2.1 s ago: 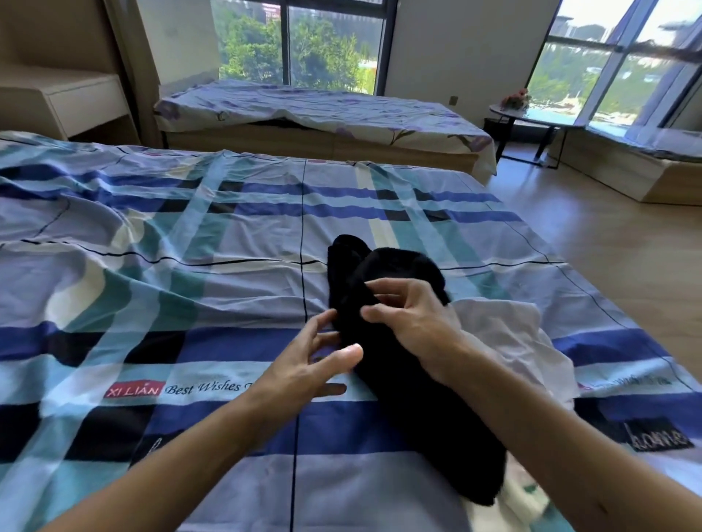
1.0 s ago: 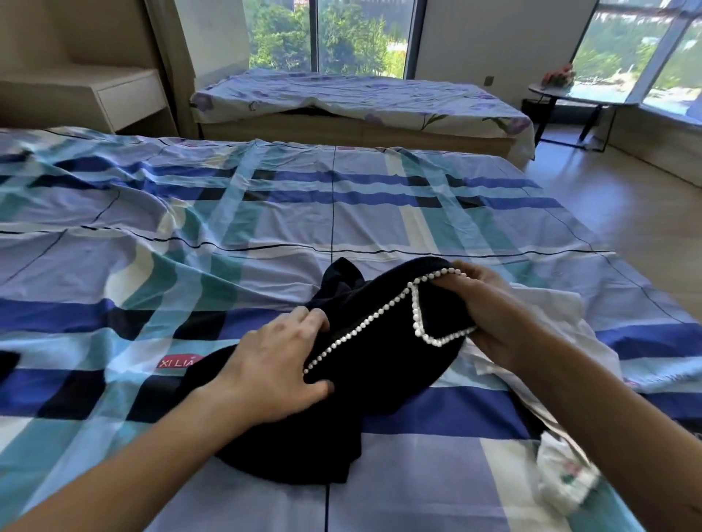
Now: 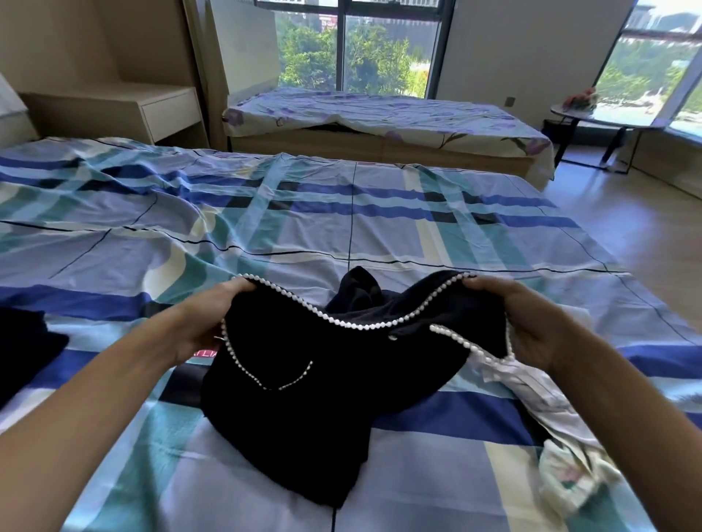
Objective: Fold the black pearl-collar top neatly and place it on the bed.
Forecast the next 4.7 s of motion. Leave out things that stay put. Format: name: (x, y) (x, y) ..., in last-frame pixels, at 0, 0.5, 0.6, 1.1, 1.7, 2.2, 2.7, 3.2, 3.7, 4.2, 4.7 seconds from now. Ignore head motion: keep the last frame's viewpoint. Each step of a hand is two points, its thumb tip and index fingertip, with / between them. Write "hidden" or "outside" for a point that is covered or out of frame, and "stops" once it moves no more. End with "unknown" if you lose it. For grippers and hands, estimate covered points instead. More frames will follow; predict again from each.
black pearl-collar top: (335, 378) (336, 370) (339, 372) (323, 388) (309, 363) (274, 333) (285, 364) (295, 170) hidden (306, 349) (301, 403)
left hand: (261, 286)/(269, 310) (253, 256)/(295, 274) (245, 270)/(278, 283) (272, 337)/(281, 307) (242, 285)/(256, 259) (216, 221)/(238, 195) (210, 274)/(212, 268) outside unknown
right hand: (459, 294)/(447, 303) (487, 269)/(471, 288) (474, 283)/(456, 291) (443, 352)/(407, 296) (425, 304)/(433, 320) (403, 375)/(401, 323) (405, 346)/(418, 319) (509, 50)/outside unknown

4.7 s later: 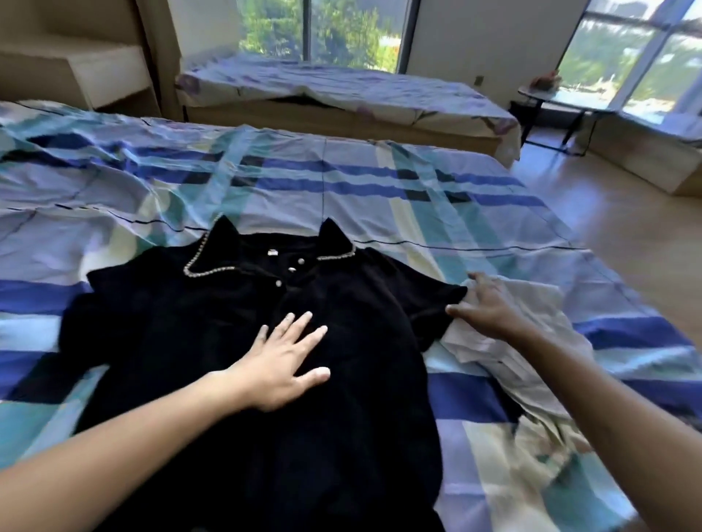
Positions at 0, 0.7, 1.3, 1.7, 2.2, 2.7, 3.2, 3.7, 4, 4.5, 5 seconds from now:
black pearl-collar top: (269, 395) (274, 366) (266, 368) (274, 364) (269, 370) (258, 372) (253, 364) (238, 367) (251, 359) (277, 369) (288, 365)
left hand: (335, 376)/(325, 323) (373, 363)/(375, 318) (397, 290)/(398, 265) (357, 253)/(372, 266) (323, 295)/(315, 274) (179, 277)/(162, 263) (108, 292)/(101, 308) (76, 257)/(55, 255) (117, 207)/(134, 209) (211, 280)/(203, 281) (231, 277)/(208, 230)
right hand: (443, 312)/(468, 283) (451, 246)/(465, 250) (418, 291)/(429, 278) (371, 256)/(373, 240) (370, 303)/(377, 271) (283, 304)/(296, 262) (163, 334)/(175, 303) (94, 304)/(120, 267) (140, 279)/(163, 254) (305, 269)/(307, 221) (332, 288)/(333, 251)

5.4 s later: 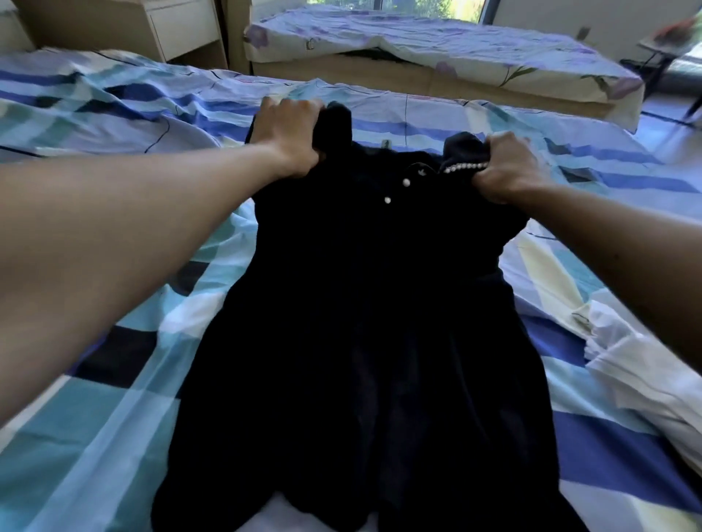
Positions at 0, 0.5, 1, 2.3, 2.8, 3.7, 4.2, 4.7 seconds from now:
black pearl-collar top: (373, 329) (375, 398) (371, 389) (372, 376) (366, 372) (266, 368) (272, 374) (264, 371)
left hand: (315, 145)/(314, 119) (265, 392)/(292, 247) (300, 396)/(305, 315) (294, 270)/(283, 226) (481, 440)/(456, 422) (198, 323)/(199, 311) (290, 390)/(286, 293) (232, 333)/(215, 279)
right hand: (468, 171)/(480, 163) (541, 448)/(528, 365) (468, 426)/(463, 319) (494, 335)/(514, 301) (514, 380)/(497, 356) (313, 307)/(307, 269) (295, 381)/(314, 311) (294, 384)/(312, 309)

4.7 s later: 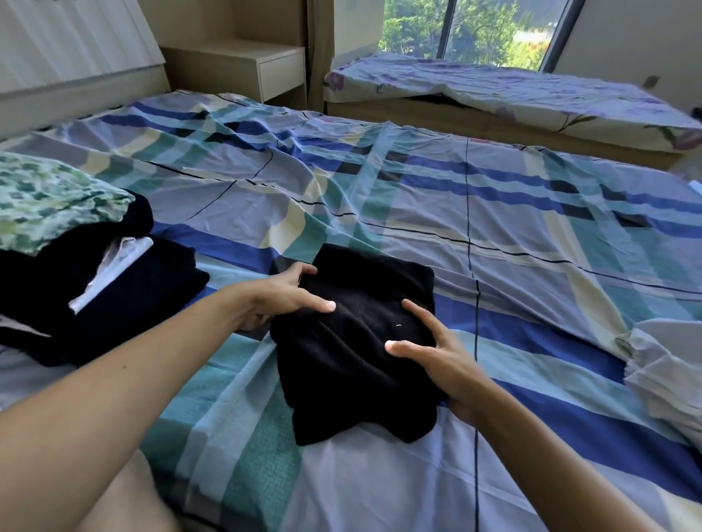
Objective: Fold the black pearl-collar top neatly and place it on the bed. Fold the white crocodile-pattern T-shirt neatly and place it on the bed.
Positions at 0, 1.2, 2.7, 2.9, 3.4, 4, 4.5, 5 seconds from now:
black pearl-collar top: (356, 342) outside (24, 230) (24, 230) hidden hidden hidden hidden
white crocodile-pattern T-shirt: (669, 373) (669, 373) (669, 373) (669, 373) outside (668, 333) (565, 359) (588, 337)
cream printed baby top: hidden hidden hidden hidden outside (666, 454) (635, 465) (554, 426)
left hand: (338, 310)/(319, 273) outside (157, 126)/(187, 147) (350, 206)/(358, 209) (548, 352)/(548, 340) (572, 356)/(548, 309) (541, 327)/(530, 288) (511, 306)/(489, 299)
right hand: (384, 350)/(397, 300) outside/(51, 167) (226, 175)/(246, 138) (399, 215)/(412, 178) (650, 425)/(685, 380) (620, 316)/(619, 286) (605, 287)/(550, 286) outside/(662, 265)

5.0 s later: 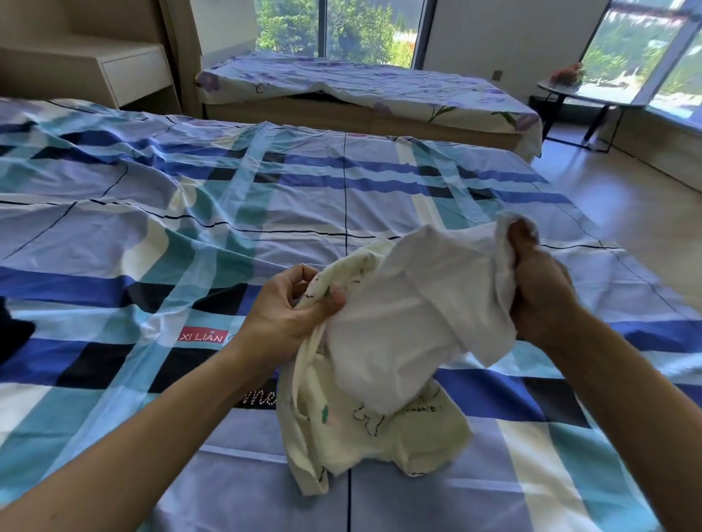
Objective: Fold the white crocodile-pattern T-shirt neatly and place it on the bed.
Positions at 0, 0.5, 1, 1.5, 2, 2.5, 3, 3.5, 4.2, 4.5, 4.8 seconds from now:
white crocodile-pattern T-shirt: (422, 307) (468, 298) (394, 315) (424, 324) (399, 300) (413, 328) (368, 389) (365, 375) (369, 369) (372, 365) (368, 370)
cream printed baby top: (362, 406) (207, 303) (177, 304) stops
left hand: (350, 294)/(336, 290) (169, 170)/(147, 167) (411, 321)/(413, 247) (351, 223)/(355, 244) (308, 141)/(321, 166) (237, 172)/(252, 193) (257, 272)/(255, 292) (269, 247)/(260, 233) (329, 426)/(331, 431) (356, 443)/(337, 407) (299, 442)/(313, 448)
right hand: (509, 213)/(475, 233) (546, 208)/(507, 227) (453, 236)/(410, 251) (456, 224)/(454, 254) (474, 270)/(474, 289) (560, 310)/(544, 271) (465, 294)/(462, 282) (472, 272)/(488, 250) (400, 446)/(387, 425) (421, 401)/(416, 412) (434, 454)/(394, 432)

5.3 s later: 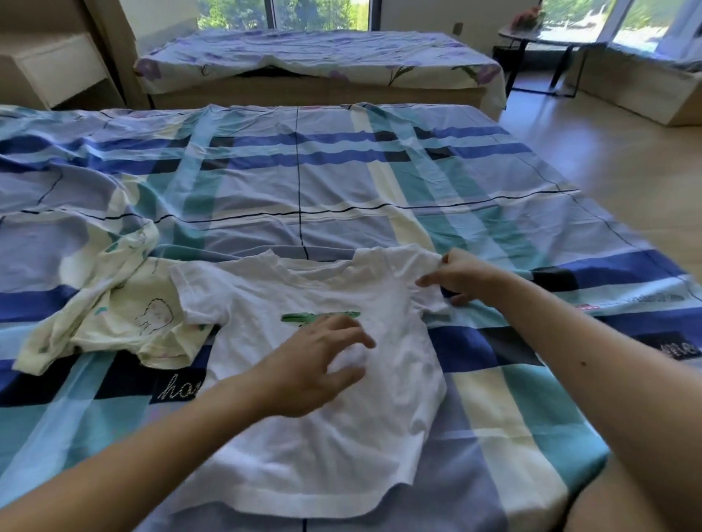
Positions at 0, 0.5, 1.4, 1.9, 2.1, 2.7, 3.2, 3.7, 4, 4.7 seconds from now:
white crocodile-pattern T-shirt: (318, 378) (312, 363) (317, 356) (315, 357) (315, 354) (318, 361) (337, 368) (313, 361) (300, 350) (319, 385)
left hand: (370, 365)/(378, 345) (444, 455)/(456, 399) (404, 417)/(439, 389) (361, 415)/(400, 394) (379, 390)/(385, 380) (489, 390)/(471, 396) (319, 514)/(304, 444) (214, 393)/(199, 421) (173, 363)/(156, 410) (252, 445)/(242, 437)
right hand: (414, 284)/(434, 275) (406, 286)/(413, 272) (407, 281)/(411, 258) (405, 296)/(414, 268) (403, 296)/(411, 268) (405, 282)/(424, 264) (430, 441)/(431, 394) (401, 405)/(435, 400) (421, 370)/(433, 377) (425, 326)/(436, 317)

